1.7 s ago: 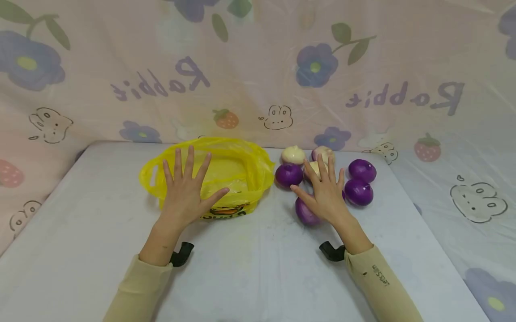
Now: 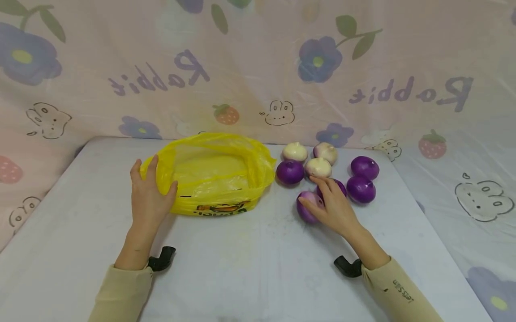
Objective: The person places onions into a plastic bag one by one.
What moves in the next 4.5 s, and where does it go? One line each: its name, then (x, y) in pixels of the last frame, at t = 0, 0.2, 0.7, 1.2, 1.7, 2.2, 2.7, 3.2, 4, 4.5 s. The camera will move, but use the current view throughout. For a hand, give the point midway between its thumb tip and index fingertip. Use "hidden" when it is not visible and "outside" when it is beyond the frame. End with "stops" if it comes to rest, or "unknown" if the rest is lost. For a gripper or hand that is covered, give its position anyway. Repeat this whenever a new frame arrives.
purple onion with pale end: (309, 207) (309, 207) (309, 207) (310, 204) (308, 202) (300, 190) (292, 183) (282, 176) (262, 162) (250, 156)
right hand: (309, 190) (309, 191) (313, 194) (310, 202) (308, 201) (308, 185) (298, 178) (289, 172) (270, 157) (256, 151)

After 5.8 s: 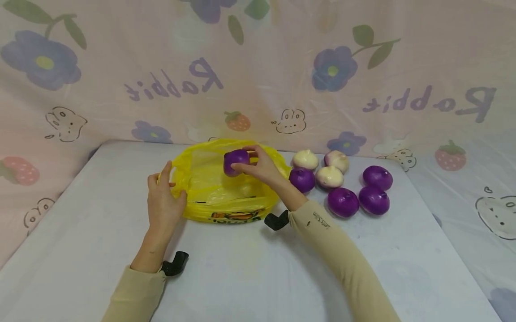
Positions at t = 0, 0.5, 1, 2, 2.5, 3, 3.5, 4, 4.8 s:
purple onion with pale end: (237, 163) (235, 165) (221, 162) stops
right hand: (240, 156) (238, 158) (242, 159) (278, 153) (297, 158) (304, 162) (307, 168) (304, 173) (303, 175)

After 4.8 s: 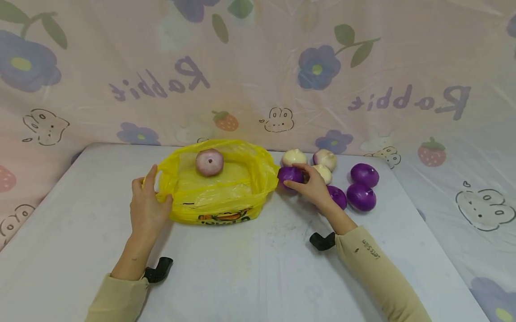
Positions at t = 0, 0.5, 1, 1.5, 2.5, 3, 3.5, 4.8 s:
purple onion: (291, 178) (294, 170) (296, 160) (286, 149) (257, 148) (244, 154) (236, 158) (234, 175)
right hand: (292, 173) (298, 164) (300, 153) (289, 143) (258, 142) (244, 149) (235, 154) (256, 149)

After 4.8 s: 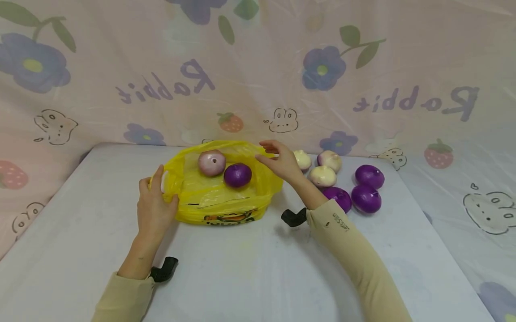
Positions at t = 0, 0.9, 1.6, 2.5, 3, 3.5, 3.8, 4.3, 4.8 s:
white onion: (301, 160) (301, 160) (301, 160) (298, 159) (297, 159) (296, 157) (297, 154) (290, 150) (276, 148)
right hand: (260, 149) (288, 147) (300, 149) (296, 153) (298, 156) (298, 153) (299, 150) (293, 146) (278, 145)

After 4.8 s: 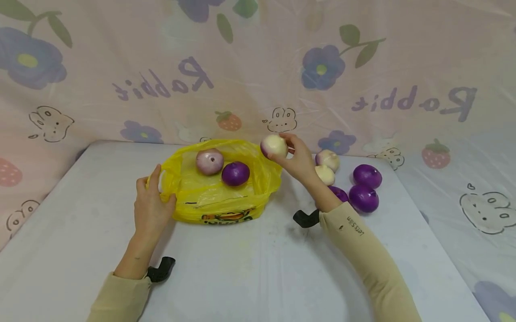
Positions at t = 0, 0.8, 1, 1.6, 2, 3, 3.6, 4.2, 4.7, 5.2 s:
white onion: (274, 147) (252, 149) (245, 152) (227, 160) (221, 166) (212, 193) stops
right hand: (276, 144) (254, 146) (248, 148) (228, 158) (220, 165) (215, 172) (223, 172) (246, 160) (263, 156) (277, 156)

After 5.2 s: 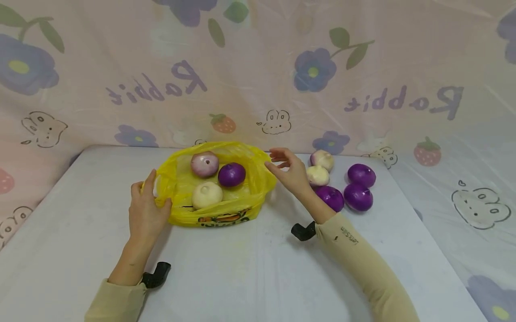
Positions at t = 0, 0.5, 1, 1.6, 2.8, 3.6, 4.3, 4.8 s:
white onion: (318, 175) (318, 175) (318, 175) (318, 175) (313, 174) (311, 171) (291, 161) (277, 157)
right hand: (271, 157) (288, 156) (305, 158) (317, 164) (316, 169) (312, 168) (293, 160) (279, 155)

